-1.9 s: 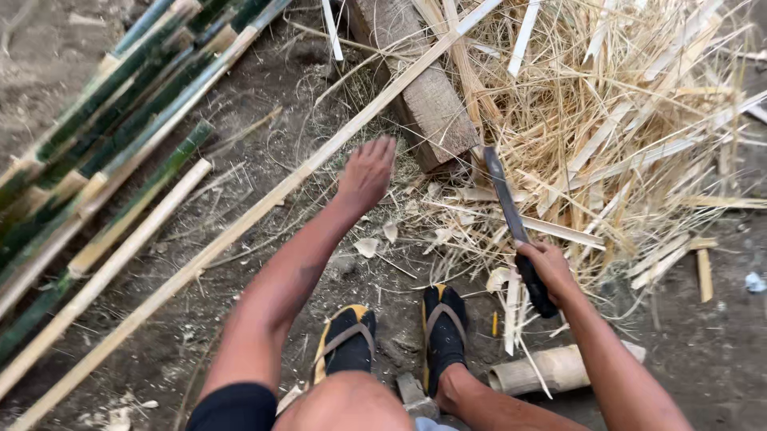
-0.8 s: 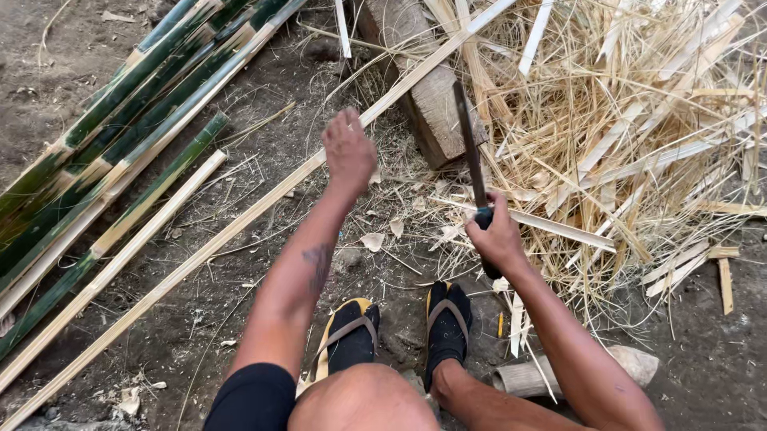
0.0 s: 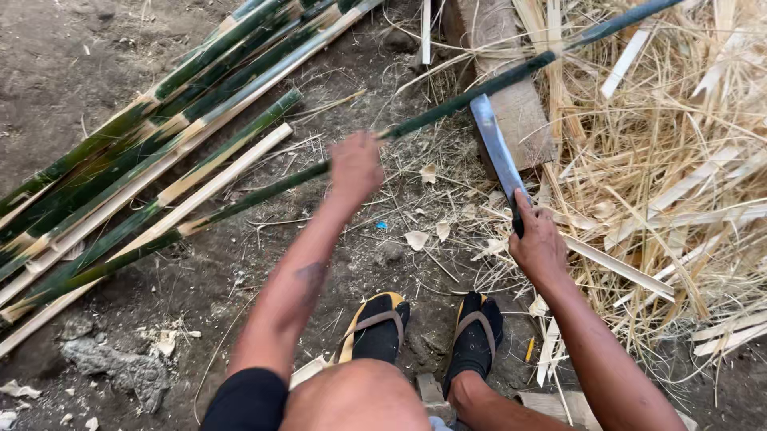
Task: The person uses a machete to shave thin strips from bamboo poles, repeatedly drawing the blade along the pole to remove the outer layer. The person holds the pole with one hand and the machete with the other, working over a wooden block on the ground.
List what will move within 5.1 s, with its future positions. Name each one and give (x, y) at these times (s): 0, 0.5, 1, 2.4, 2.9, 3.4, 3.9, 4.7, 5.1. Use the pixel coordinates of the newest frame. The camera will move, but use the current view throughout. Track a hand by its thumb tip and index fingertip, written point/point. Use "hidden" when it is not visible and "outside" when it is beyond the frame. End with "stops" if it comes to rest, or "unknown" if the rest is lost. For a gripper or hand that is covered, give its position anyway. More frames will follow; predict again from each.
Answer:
machete: (500, 162) (550, 153) (471, 198) (568, 150) (666, 164) (481, 192) (462, 206) (551, 174) (583, 168)
long split bamboo strip: (324, 168) (354, 185) (375, 207) (353, 217) (350, 227) (360, 210) (328, 216) (382, 216) (423, 198)
left hand: (366, 163)/(369, 140) (370, 187)/(371, 191) (404, 204)/(391, 202) (361, 222)/(353, 220) (352, 236)/(346, 230) (400, 207)/(393, 204) (405, 205)/(398, 195) (393, 219)/(386, 219) (421, 201)/(413, 195)
right hand: (516, 239)/(517, 193) (542, 233)/(561, 190) (498, 244)/(498, 215) (576, 199)/(576, 189) (644, 188)/(665, 168) (499, 250)/(499, 220) (496, 250)/(494, 219) (578, 217)/(578, 203) (591, 220)/(601, 196)

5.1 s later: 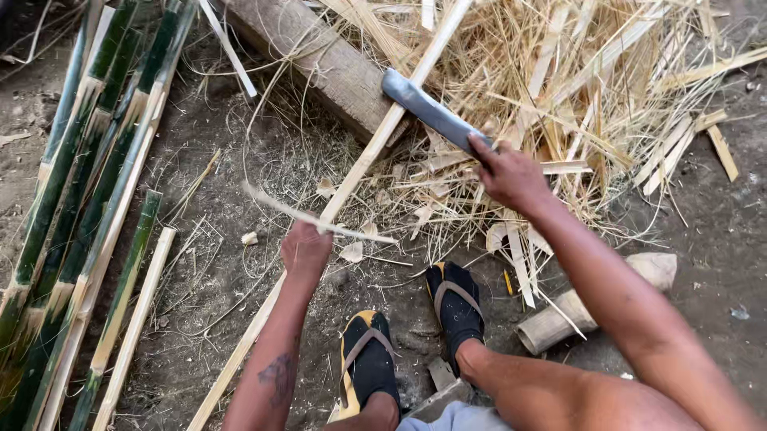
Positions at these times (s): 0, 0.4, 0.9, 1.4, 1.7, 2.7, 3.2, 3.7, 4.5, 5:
machete: (443, 121) (398, 213) (404, 166) (405, 185) (478, 62) (390, 188) (471, 72) (372, 213) (361, 226) (388, 179)
long split bamboo strip: (309, 243) (339, 231) (328, 230) (316, 261) (310, 258) (323, 238) (301, 269) (327, 242) (322, 240) (304, 269)
left hand: (327, 231)/(318, 229) (354, 219)/(351, 236) (343, 217)/(338, 222) (323, 256)/(319, 267) (319, 264)/(313, 272) (331, 235)/(328, 240) (306, 271)/(303, 284) (337, 236)/(329, 245) (320, 246)/(318, 254) (306, 264)/(306, 280)
right hand: (477, 165)/(474, 136) (433, 228)/(420, 204) (437, 210)/(427, 192) (455, 178)/(452, 168) (495, 115)/(495, 98) (422, 200)/(425, 197) (491, 120)/(489, 104) (415, 235)/(403, 216) (409, 231)/(407, 217) (439, 186)/(428, 173)

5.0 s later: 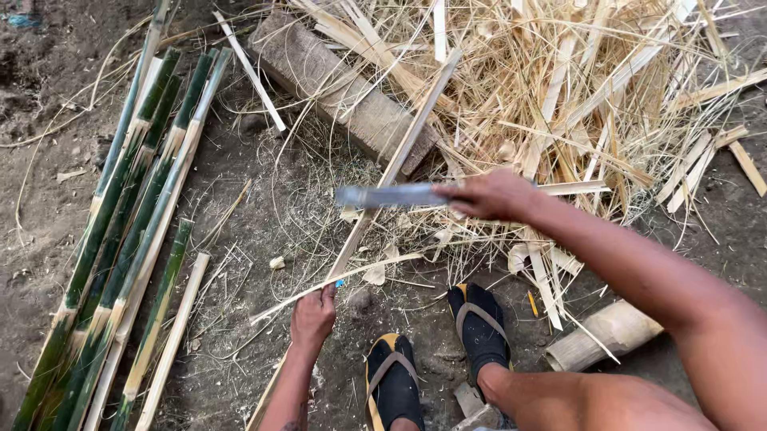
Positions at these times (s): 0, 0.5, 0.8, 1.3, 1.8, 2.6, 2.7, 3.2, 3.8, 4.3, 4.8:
machete: (401, 195) (425, 154) (456, 109) (387, 222) (380, 242) (475, 69) (514, 33) (437, 113) (489, 64) (459, 89) (480, 156)
long split bamboo strip: (326, 287) (324, 291) (325, 285) (346, 259) (337, 270) (321, 287) (324, 283) (328, 278) (323, 298) (321, 295) (296, 329)
left hand: (328, 283)/(328, 299) (326, 285)/(324, 294) (332, 284)/(331, 293) (351, 258)/(347, 267) (332, 277)/(331, 282) (327, 286)/(321, 295) (329, 288)/(322, 295) (334, 272)/(331, 282) (328, 297)/(320, 303) (322, 297)/(316, 311) (333, 292)/(320, 288)
right hand: (451, 198)/(440, 186) (468, 165)/(474, 161) (483, 143)/(483, 128) (427, 249)/(415, 228) (428, 235)/(419, 220) (498, 109)/(498, 93) (526, 78)/(525, 65) (458, 137)/(456, 118) (501, 93)/(503, 81) (491, 134)/(510, 121) (491, 199)/(489, 171)

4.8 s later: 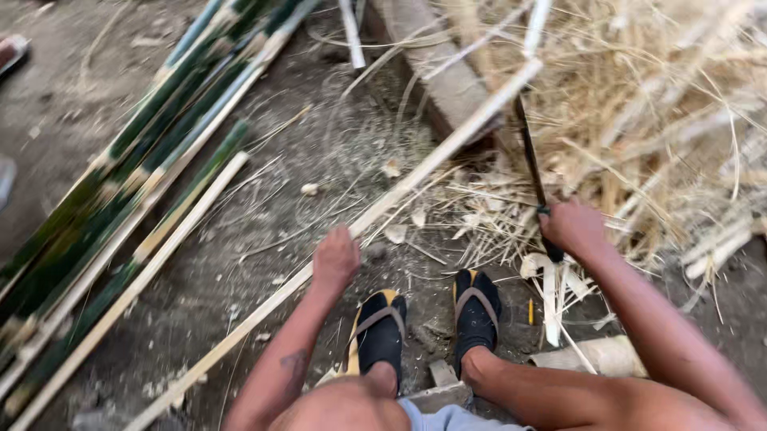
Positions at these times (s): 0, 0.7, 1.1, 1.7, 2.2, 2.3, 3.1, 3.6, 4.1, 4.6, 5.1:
machete: (535, 174) (521, 187) (521, 187) (521, 187) (521, 187) (521, 187) (521, 187) (537, 194) (495, 179) (455, 189) (487, 194)
long split bamboo strip: (326, 254) (231, 281) (113, 344) (182, 308) stops
long split bamboo strip: (186, 144) (186, 144) (186, 144) (186, 144) (102, 234) (95, 230) (374, 186) (406, 188) (439, 177) (467, 171) (486, 180)
left hand: (358, 241)/(347, 232) (272, 242)/(272, 242) (135, 327)/(130, 325) (188, 240)/(158, 223) (166, 200)/(149, 188) (160, 197)/(156, 195) (317, 240)/(271, 204) (461, 154)/(451, 126) (361, 273)/(344, 276) (383, 271)/(365, 258) (386, 270)/(373, 264)
right hand: (540, 211)/(548, 186) (376, 172)/(356, 138) (342, 206)/(336, 178) (284, 248)/(279, 228) (275, 254)/(275, 239) (279, 248)/(278, 233) (556, 109)/(557, 102) (532, 237)/(545, 230) (479, 237)/(490, 229) (455, 253)/(472, 238) (486, 270)/(498, 256)

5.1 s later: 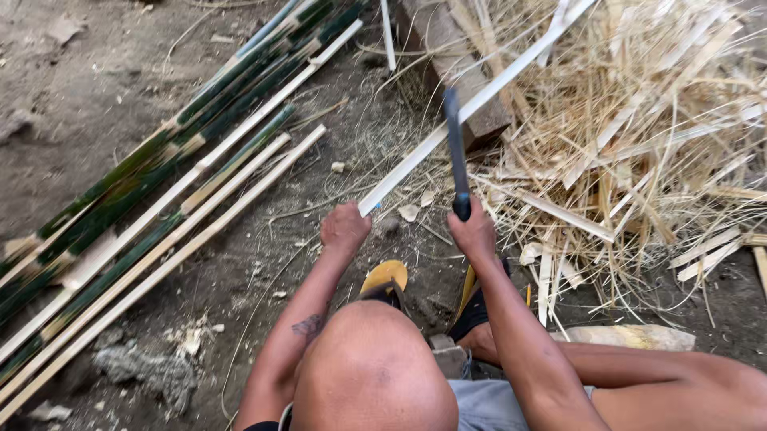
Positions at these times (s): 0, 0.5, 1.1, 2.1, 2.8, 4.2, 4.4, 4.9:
machete: (458, 162) (428, 168) (418, 141) (438, 118) (423, 148) (383, 182) (434, 121) (370, 199)
long split bamboo strip: (449, 126) (437, 104) (417, 109) (417, 106) (396, 129) (383, 156) (373, 153) (383, 153)
left hand: (364, 218)/(353, 214) (362, 213)/(351, 214) (328, 227)/(320, 225) (306, 228)/(290, 226) (340, 205)/(329, 204) (318, 228)/(309, 228) (298, 239)/(290, 239) (322, 222)/(314, 225)
right hand: (451, 217)/(463, 209) (439, 211)/(451, 207) (433, 182)/(455, 178) (447, 149)/(468, 149) (425, 182)/(442, 183) (417, 205)/(432, 197) (445, 174)/(461, 164) (404, 203)/(419, 198)

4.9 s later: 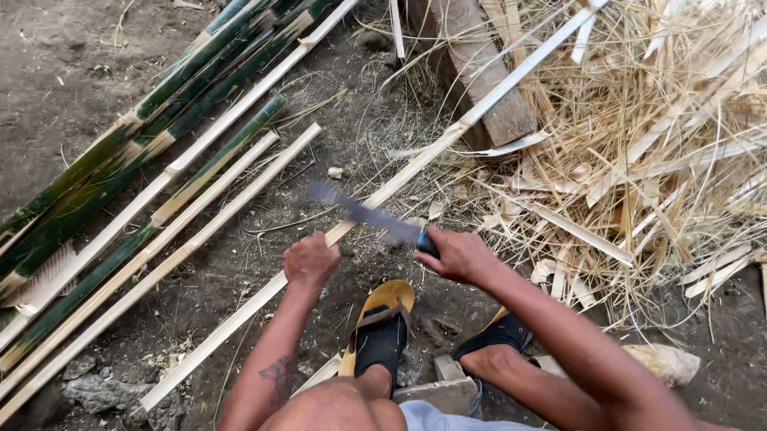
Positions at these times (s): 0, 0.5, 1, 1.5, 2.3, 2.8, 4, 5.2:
machete: (381, 220) (379, 224) (468, 133) (458, 135) (403, 210) (443, 165) (437, 180) (455, 149)
long split bamboo strip: (401, 177) (396, 176) (402, 167) (357, 190) (369, 202) (359, 211) (372, 200) (345, 206)
left hand: (327, 246)/(318, 248) (297, 246)/(293, 252) (365, 210)/(348, 181) (309, 247)/(300, 247) (345, 215)/(340, 218) (313, 247)/(308, 260) (360, 219)/(346, 213) (298, 254)/(281, 263)
right hand: (424, 240)/(439, 231) (437, 242)/(444, 229) (468, 183)/(490, 187) (466, 198)/(482, 195) (445, 241)/(461, 227) (460, 217)/(483, 205) (447, 230)/(465, 226) (467, 222)/(483, 202)

